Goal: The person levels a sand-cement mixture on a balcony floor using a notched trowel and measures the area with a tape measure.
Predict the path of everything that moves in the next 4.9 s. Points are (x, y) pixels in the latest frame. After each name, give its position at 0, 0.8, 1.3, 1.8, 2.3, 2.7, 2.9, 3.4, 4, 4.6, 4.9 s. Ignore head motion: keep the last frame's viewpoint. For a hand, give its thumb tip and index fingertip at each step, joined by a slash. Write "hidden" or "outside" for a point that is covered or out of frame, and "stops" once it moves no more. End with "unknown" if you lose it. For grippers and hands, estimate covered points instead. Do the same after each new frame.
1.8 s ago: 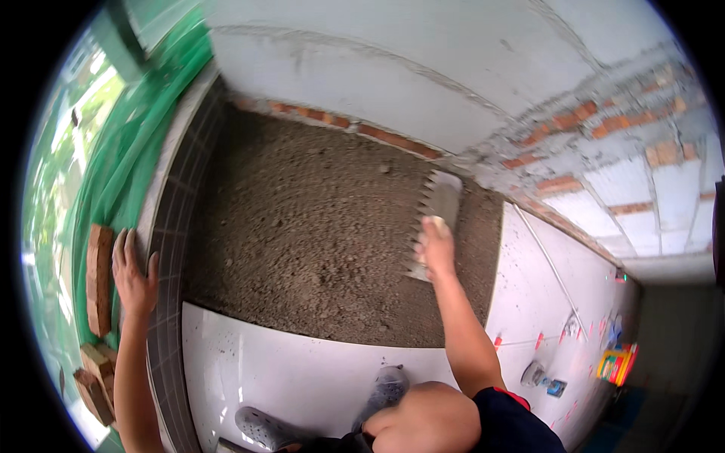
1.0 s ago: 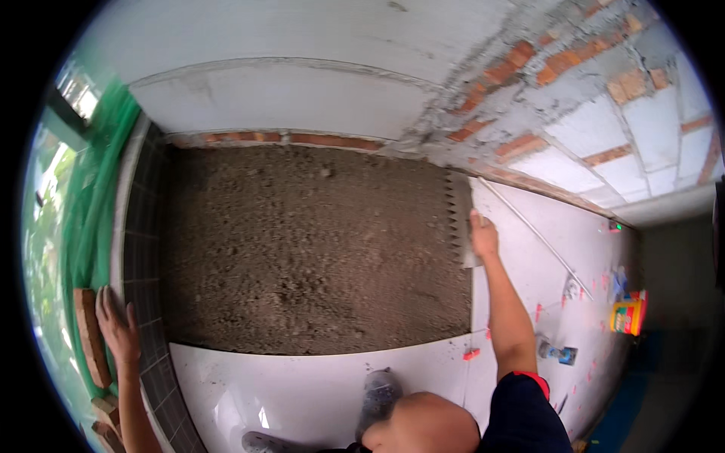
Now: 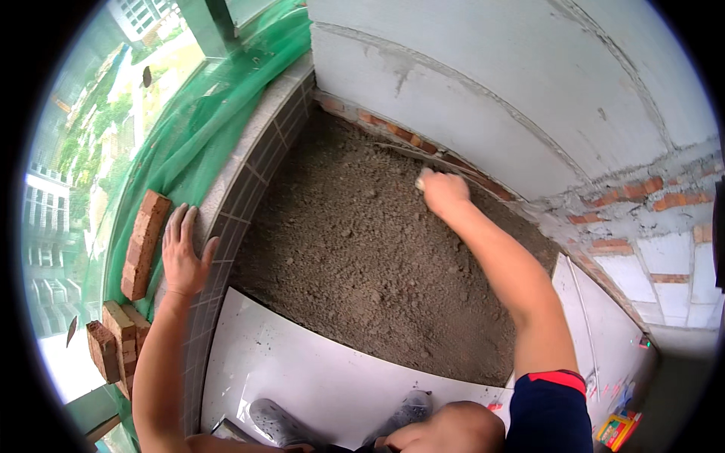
notched steel trowel with pale handle: (424, 165) (429, 170) (372, 128) (346, 178) (314, 248) (353, 177) (339, 180) (453, 228) (514, 268) (541, 281) (548, 285)
right hand: (433, 187)/(432, 180) (415, 203)/(422, 190) (371, 160)/(376, 148) (356, 214)/(356, 197) (306, 289)/(322, 282) (332, 191)/(342, 197) (313, 182)/(324, 188) (439, 215)/(437, 222) (507, 258)/(503, 263) (541, 272)/(537, 276) (552, 275)/(545, 281)

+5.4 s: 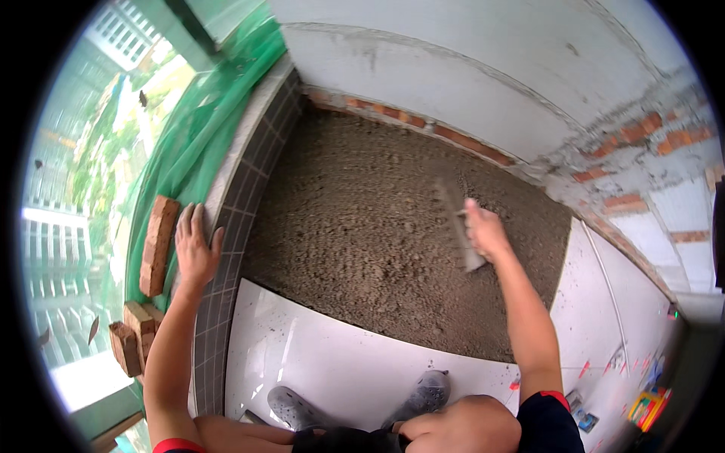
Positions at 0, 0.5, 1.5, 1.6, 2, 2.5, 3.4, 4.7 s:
notched steel trowel with pale handle: (460, 223) (374, 138) (299, 254) (311, 258) (303, 229) (327, 222) (327, 200) (512, 280)
left hand: (217, 230)/(198, 204) (224, 233)/(204, 205) (229, 224)/(207, 200) (228, 225)/(206, 201) (230, 227)/(209, 201) (228, 227)/(208, 199) (225, 228)/(205, 200) (209, 217)/(199, 194)
right hand: (469, 200)/(466, 222) (390, 137)/(397, 125) (323, 250)/(322, 238) (333, 248)/(334, 236) (289, 229)/(293, 235) (295, 219)/(304, 227) (310, 202)/(317, 207) (498, 295)/(499, 294)

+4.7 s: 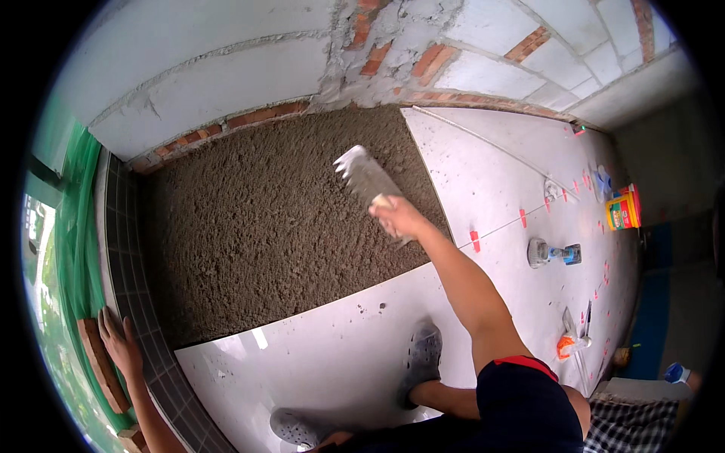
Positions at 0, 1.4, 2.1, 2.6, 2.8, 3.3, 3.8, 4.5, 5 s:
notched steel trowel with pale handle: (374, 193) (409, 240) (251, 312) (401, 244) (426, 254) (457, 265) (454, 258) (230, 302) (235, 334)
right hand: (370, 213)/(374, 213) (424, 232)/(433, 251) (253, 337)/(265, 328) (391, 247)/(398, 254) (423, 250)/(425, 257) (469, 259)/(463, 266) (477, 248)/(465, 261) (238, 292)/(243, 314) (250, 360)/(259, 344)

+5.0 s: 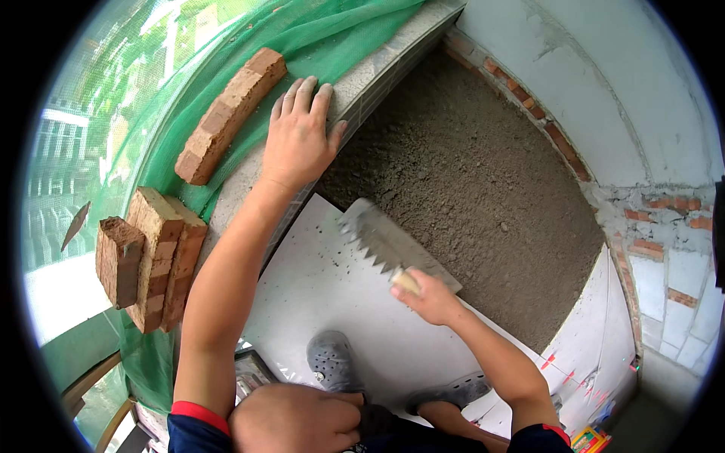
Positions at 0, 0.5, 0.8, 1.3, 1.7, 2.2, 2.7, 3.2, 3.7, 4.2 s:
notched steel trowel with pale handle: (399, 253) (515, 203) (572, 275) (567, 253) (485, 153) (393, 201) (389, 205) (412, 165) (473, 101) (448, 117)
left hand: (340, 121)/(327, 86) (325, 122)/(316, 86) (321, 120)/(315, 85) (321, 122)/(318, 86) (330, 124)/(323, 87) (336, 121)/(325, 87) stops
right hand: (394, 287)/(404, 279) (512, 203)/(507, 213) (575, 270)/(566, 275) (586, 260)/(570, 267) (507, 141)/(494, 164) (411, 188)/(416, 215) (399, 216)/(406, 229) (410, 186)/(427, 180) (468, 104)/(480, 112) (460, 139)/(471, 133)

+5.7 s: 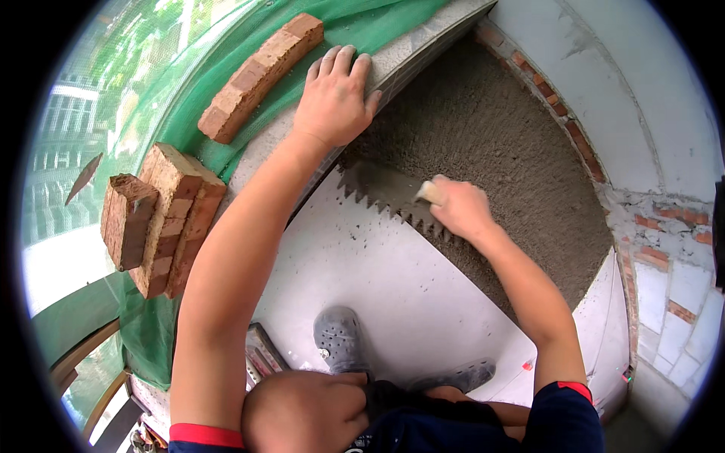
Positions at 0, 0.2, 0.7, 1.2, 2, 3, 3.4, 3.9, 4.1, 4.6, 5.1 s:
notched steel trowel with pale handle: (406, 196) (441, 164) (478, 182) (578, 287) (468, 263) (553, 188) (580, 179) (536, 248) (553, 320) (519, 369) (537, 282)
left hand: (377, 88)/(367, 53) (377, 89)/(367, 54) (367, 90)/(360, 53) (352, 85)/(349, 51) (369, 199)/(368, 164) (411, 259)/(409, 217) (415, 258)/(411, 212) (425, 190)/(414, 143) (418, 252)/(431, 216) (509, 281)/(532, 259) (434, 267)/(452, 234)
right hand: (439, 204)/(444, 190) (449, 208)/(452, 193) (464, 196)/(468, 200) (584, 289)/(575, 295) (479, 287)/(482, 287) (587, 190)/(591, 185) (602, 193)/(606, 189) (546, 269)/(550, 266) (551, 334)/(556, 335) (509, 375)/(509, 377) (531, 296)/(535, 295)

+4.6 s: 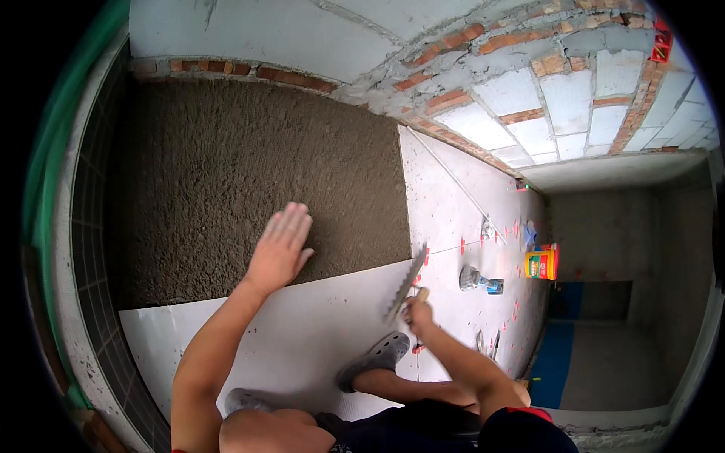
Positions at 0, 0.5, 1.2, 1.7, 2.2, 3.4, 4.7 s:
notched steel trowel with pale handle: (408, 287) (333, 228) (390, 195) (387, 155) (383, 168) (390, 219) (395, 213)
left hand: (305, 255)/(303, 220) (243, 305)/(226, 269) (75, 284)/(55, 231) (76, 282)/(54, 233) (83, 275)/(56, 231) (79, 266)/(60, 229) (80, 269)/(60, 228)
right hand: (406, 298)/(407, 299) (339, 244)/(345, 237) (390, 203)/(392, 206) (390, 164)/(397, 163) (388, 179)/(394, 180) (398, 234)/(401, 232) (403, 225)/(404, 226)

